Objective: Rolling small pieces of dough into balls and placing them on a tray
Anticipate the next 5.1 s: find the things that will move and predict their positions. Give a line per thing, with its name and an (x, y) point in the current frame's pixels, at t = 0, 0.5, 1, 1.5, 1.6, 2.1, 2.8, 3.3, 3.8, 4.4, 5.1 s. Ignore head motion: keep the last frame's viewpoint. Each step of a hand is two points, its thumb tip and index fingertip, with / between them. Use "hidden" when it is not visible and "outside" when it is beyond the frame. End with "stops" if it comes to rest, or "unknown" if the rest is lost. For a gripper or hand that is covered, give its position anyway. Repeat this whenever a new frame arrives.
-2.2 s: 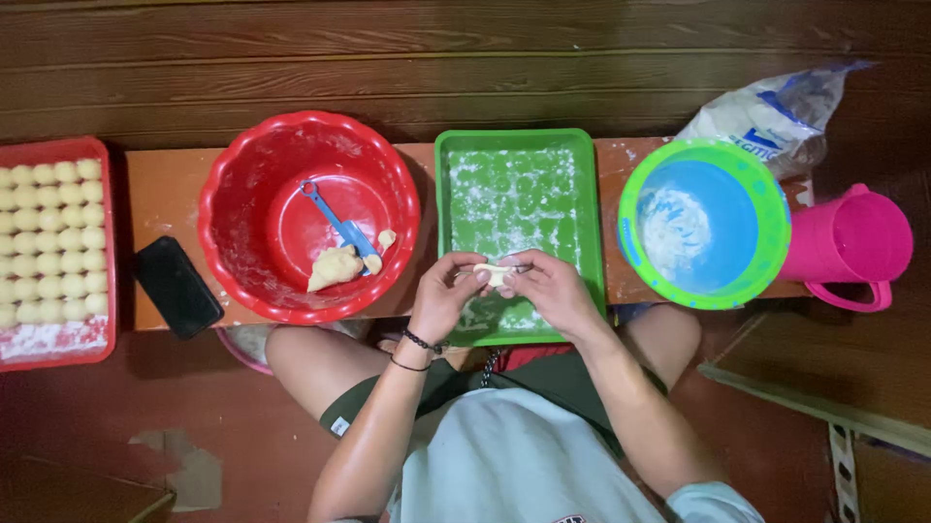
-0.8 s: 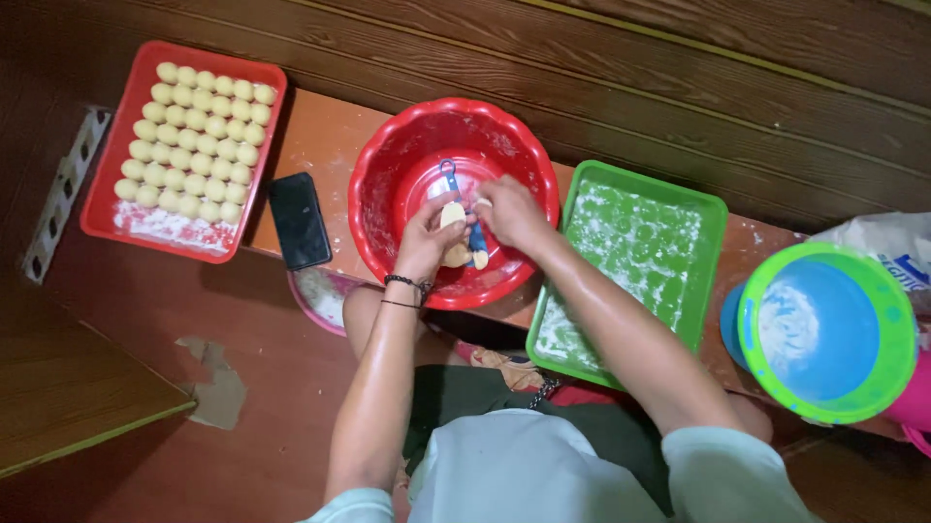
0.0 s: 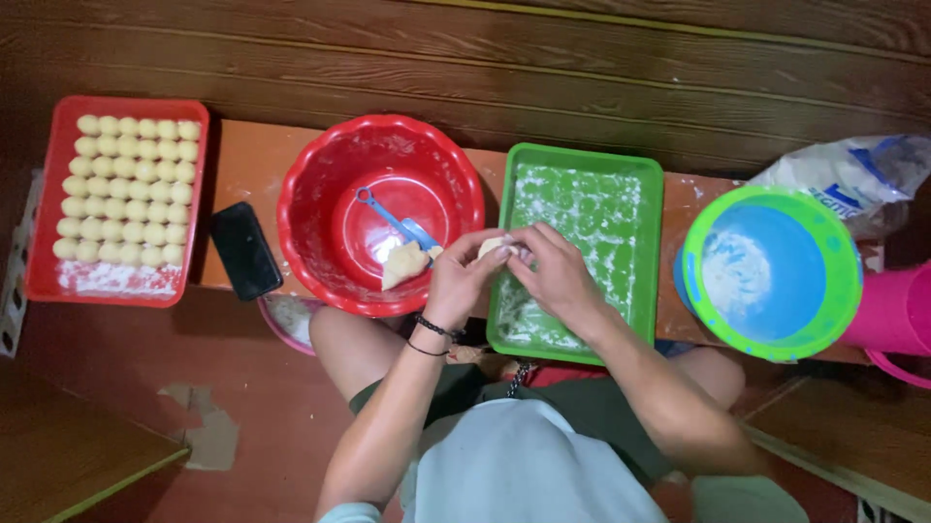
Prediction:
pale yellow dough piece: (493, 248) (482, 240) (545, 296) (556, 309) (556, 313) (561, 303) (567, 308) (563, 309) (564, 303) (565, 296) hidden
small dough scrap: (490, 231) (543, 253) hidden hidden hidden hidden hidden hidden hidden hidden hidden
left hand: (504, 251)/(497, 228) (486, 244)/(482, 221) (558, 297)/(554, 285) (554, 313)/(560, 302) (550, 312)/(560, 302) (559, 306)/(562, 301) (570, 316)/(567, 303) (569, 314)/(561, 312) (553, 309)/(547, 304) (572, 306)/(569, 283) (560, 278)/(572, 285)
right hand: (508, 259)/(504, 240) (544, 265)/(549, 244) (565, 306)/(563, 288) (570, 313)/(573, 301) (564, 319)/(566, 300) (568, 327)/(575, 297) (570, 322)/(575, 300) (578, 325)/(582, 307) (597, 311)/(597, 296) (565, 310)/(585, 289) (554, 315)/(555, 305)

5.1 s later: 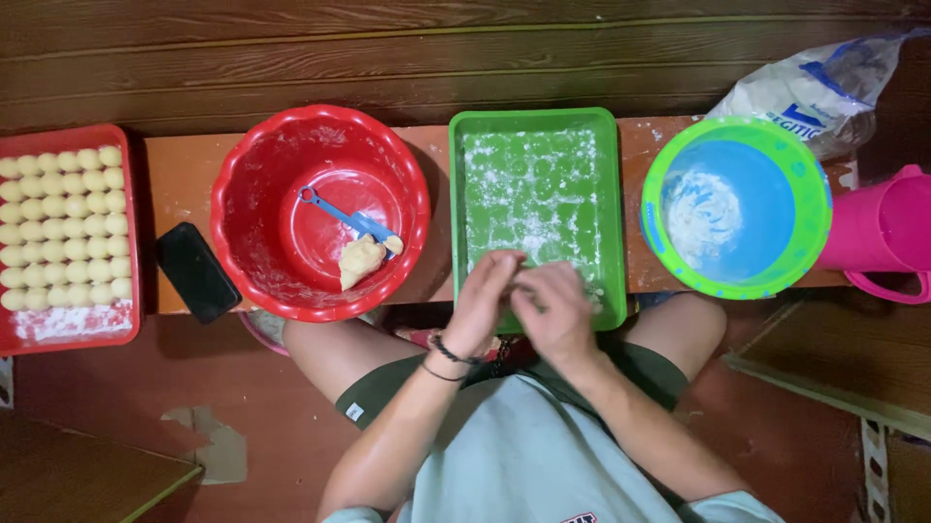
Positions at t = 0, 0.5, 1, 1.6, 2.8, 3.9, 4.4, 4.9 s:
pale yellow dough piece: hidden hidden hidden (529, 324) hidden (538, 297) (523, 312) hidden
left hand: (509, 252)/(526, 256) (524, 252)/(523, 197) (523, 258)/(533, 213) (544, 304)/(539, 222) (464, 237)/(511, 184) (515, 238)/(547, 193) (492, 216)/(543, 175) (556, 278)/(546, 198)
right hand: (512, 289)/(509, 280) (490, 263)/(479, 202) (553, 233)/(543, 169) (536, 271)/(537, 199) (486, 318)/(489, 210) (556, 261)/(565, 165) (504, 326)/(509, 219) (512, 306)/(525, 208)

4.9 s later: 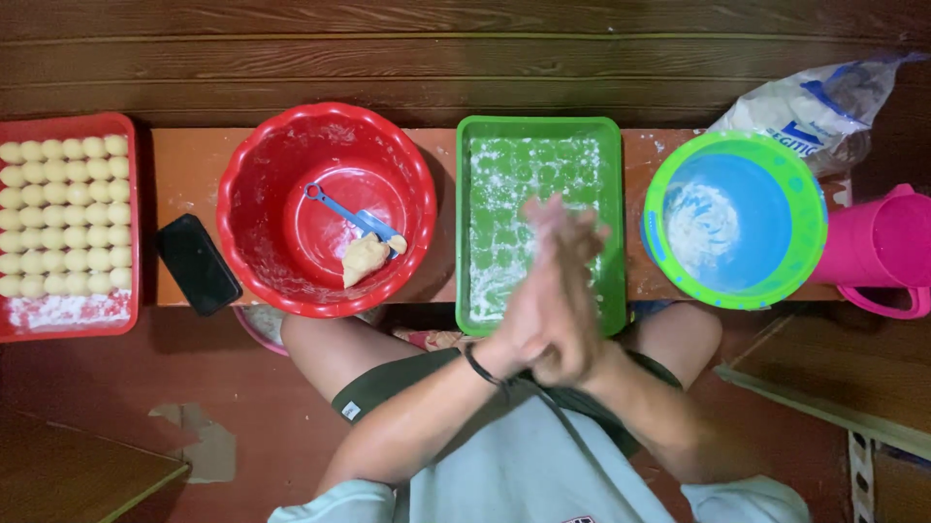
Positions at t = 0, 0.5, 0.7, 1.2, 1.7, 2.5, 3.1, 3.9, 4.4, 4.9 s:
pale yellow dough piece: hidden hidden hidden hidden (525, 255) (530, 274) (531, 280) (530, 277) (528, 286) (535, 280)
left hand: (570, 279)/(559, 202) (576, 264)/(585, 249) (518, 221)/(569, 194) (550, 280)/(576, 267) (525, 260)/(537, 228) (537, 280)/(529, 276) (540, 301)/(529, 280) (518, 287)/(520, 265) (536, 297)/(533, 277) (527, 291)/(528, 270)
right hand: (523, 306)/(539, 211) (567, 287)/(574, 169) (507, 326)/(513, 233) (542, 247)/(560, 184) (566, 241)/(560, 215) (538, 293)/(532, 258) (544, 288)/(544, 273) (552, 281)/(546, 262) (534, 301)/(536, 271) (550, 296)/(548, 276)

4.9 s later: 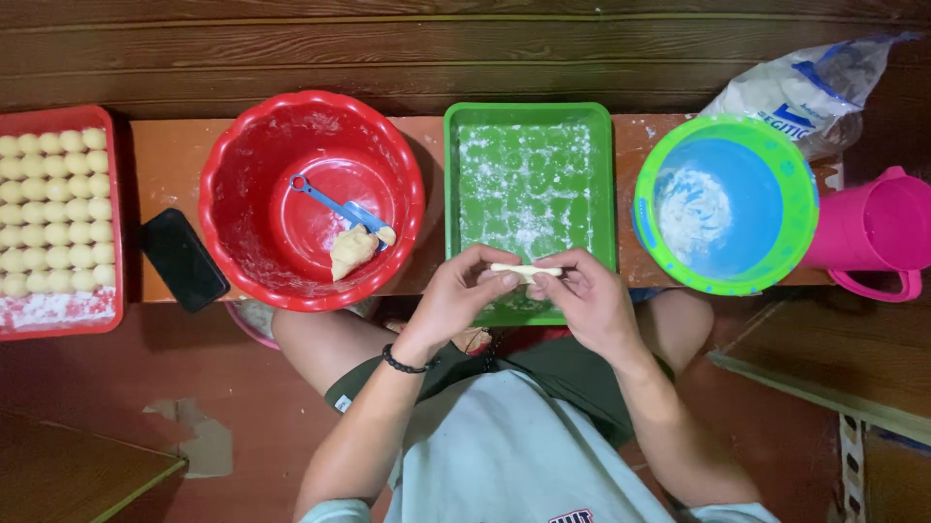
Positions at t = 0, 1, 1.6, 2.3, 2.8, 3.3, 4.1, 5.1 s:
left hand: (517, 283)/(517, 262) (520, 296)/(517, 278) (495, 284)/(494, 270) (473, 240)/(485, 265) (468, 245)/(514, 210) (474, 268)/(483, 224) (478, 256)/(538, 227) (461, 251)/(513, 216)
right hand: (541, 288)/(538, 268) (523, 296)/(519, 273) (552, 278)/(554, 257) (497, 315)/(486, 305) (437, 365)/(435, 269) (459, 338)/(457, 245) (448, 398)/(432, 309) (423, 387)/(416, 296)

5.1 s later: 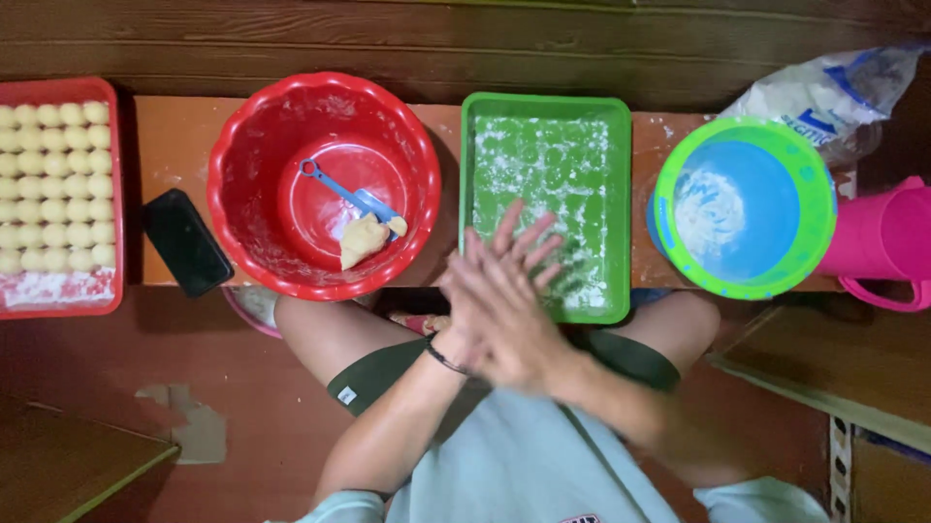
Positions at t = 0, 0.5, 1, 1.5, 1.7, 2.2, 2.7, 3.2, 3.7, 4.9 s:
left hand: (479, 243)/(531, 210) (492, 234)/(539, 206) (498, 251)/(553, 238) (541, 261)/(548, 232) (549, 284)/(549, 248) (553, 282)/(550, 252) (549, 280)/(545, 259) (534, 269)/(529, 252) (544, 280)/(538, 262) (533, 272)/(537, 251)
right hand: (440, 381)/(435, 288) (501, 334)/(492, 240) (494, 300)/(494, 241) (546, 279)/(554, 245) (553, 277)/(558, 254) (559, 275)/(559, 256) (558, 284)/(556, 261) (562, 274)/(560, 254) (553, 279)/(548, 260) (560, 280)/(561, 259)

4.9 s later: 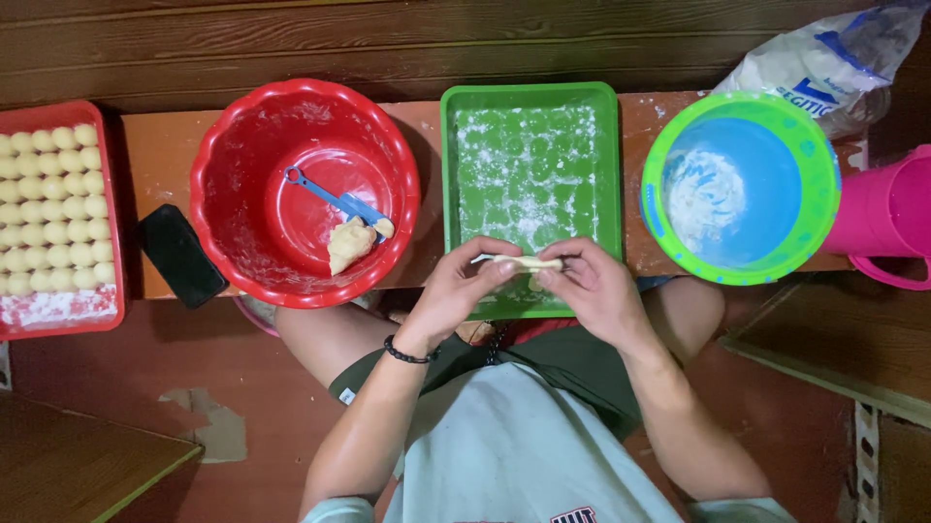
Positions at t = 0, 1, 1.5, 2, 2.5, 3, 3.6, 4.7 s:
pale yellow dough piece: (527, 263) (525, 269) (519, 268) (533, 266) (518, 270) (479, 285) hidden hidden
left hand: (514, 270)/(518, 249) (521, 280)/(519, 259) (496, 264)/(498, 243) (531, 282)/(528, 249) (534, 273)/(531, 253) (487, 240)/(490, 202) (453, 212)/(509, 170) (505, 189)/(566, 178)
right hand: (545, 276)/(545, 255) (535, 282)/(536, 255) (556, 286)/(556, 244) (537, 281)/(539, 251) (522, 281)/(530, 269) (530, 256)/(530, 224) (453, 322)/(450, 213) (497, 286)/(498, 176)

